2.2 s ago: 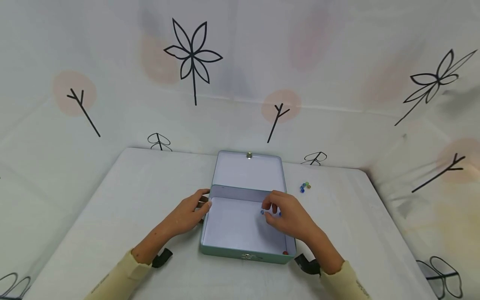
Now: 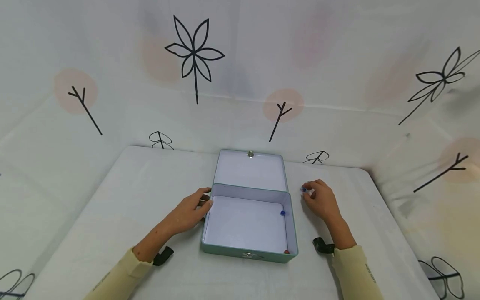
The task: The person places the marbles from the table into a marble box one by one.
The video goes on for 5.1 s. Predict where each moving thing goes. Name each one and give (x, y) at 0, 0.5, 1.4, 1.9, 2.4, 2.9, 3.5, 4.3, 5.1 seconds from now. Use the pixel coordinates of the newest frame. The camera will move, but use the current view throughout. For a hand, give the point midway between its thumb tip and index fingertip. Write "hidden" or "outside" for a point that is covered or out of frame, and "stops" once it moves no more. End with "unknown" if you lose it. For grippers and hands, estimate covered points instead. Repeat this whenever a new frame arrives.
dark blue marble: (304, 190) (305, 192) (299, 189) (288, 192) (271, 205) (244, 241) stops
right hand: (312, 191) (313, 195) (307, 190) (296, 193) (279, 207) (273, 212) (288, 198) (309, 185) (317, 186)

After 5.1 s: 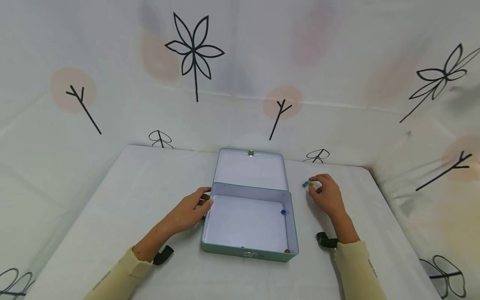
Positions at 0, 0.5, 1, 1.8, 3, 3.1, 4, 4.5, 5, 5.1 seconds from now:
yellowish glass marble: (311, 184) (311, 184) (312, 187) (304, 186) (270, 201) (268, 203) (275, 248) stops
right hand: (318, 185) (320, 188) (320, 192) (313, 189) (279, 206) (276, 208) (269, 216) (283, 200) (298, 187) (300, 187)

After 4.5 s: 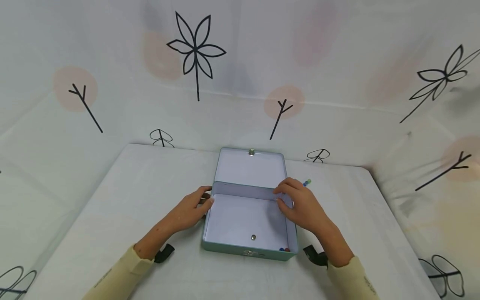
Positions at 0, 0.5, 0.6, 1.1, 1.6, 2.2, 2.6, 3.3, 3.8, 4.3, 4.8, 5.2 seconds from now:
green marble: (310, 181) (310, 181) (310, 181) (310, 181) (310, 181) (310, 181) (312, 185) (313, 187) (302, 186) (284, 194) (269, 205) (273, 248)
right hand: (283, 199) (299, 187) (300, 186) (309, 180) (319, 179) (318, 184) (321, 188) (321, 189) (309, 188) (292, 197) (277, 209) (276, 210)

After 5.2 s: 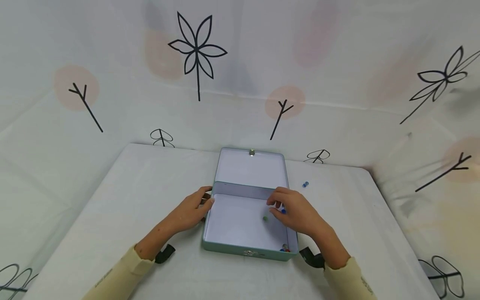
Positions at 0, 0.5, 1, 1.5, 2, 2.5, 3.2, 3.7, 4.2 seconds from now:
light blue marble: (307, 182) (307, 182) (307, 182) (307, 182) (307, 182) (307, 184) (311, 189) (307, 187) (297, 188)
right hand: (276, 210) (291, 195) (306, 183) (313, 182) (317, 185) (317, 187) (320, 192) (315, 190) (305, 190)

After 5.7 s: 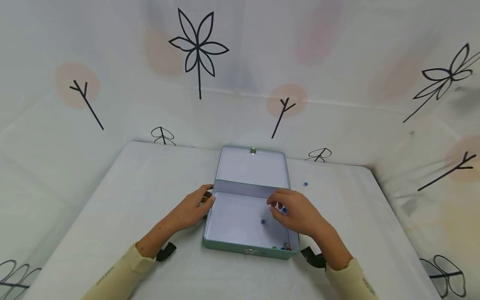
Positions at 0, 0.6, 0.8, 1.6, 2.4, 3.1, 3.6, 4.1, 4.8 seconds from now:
blue glass marble: (306, 183) (306, 183) (306, 183) (306, 183) (306, 188) (306, 189) (301, 186) (295, 188) (283, 200)
right hand: (276, 209) (295, 190) (302, 185) (312, 184) (314, 191) (314, 191) (309, 188) (302, 190) (290, 205)

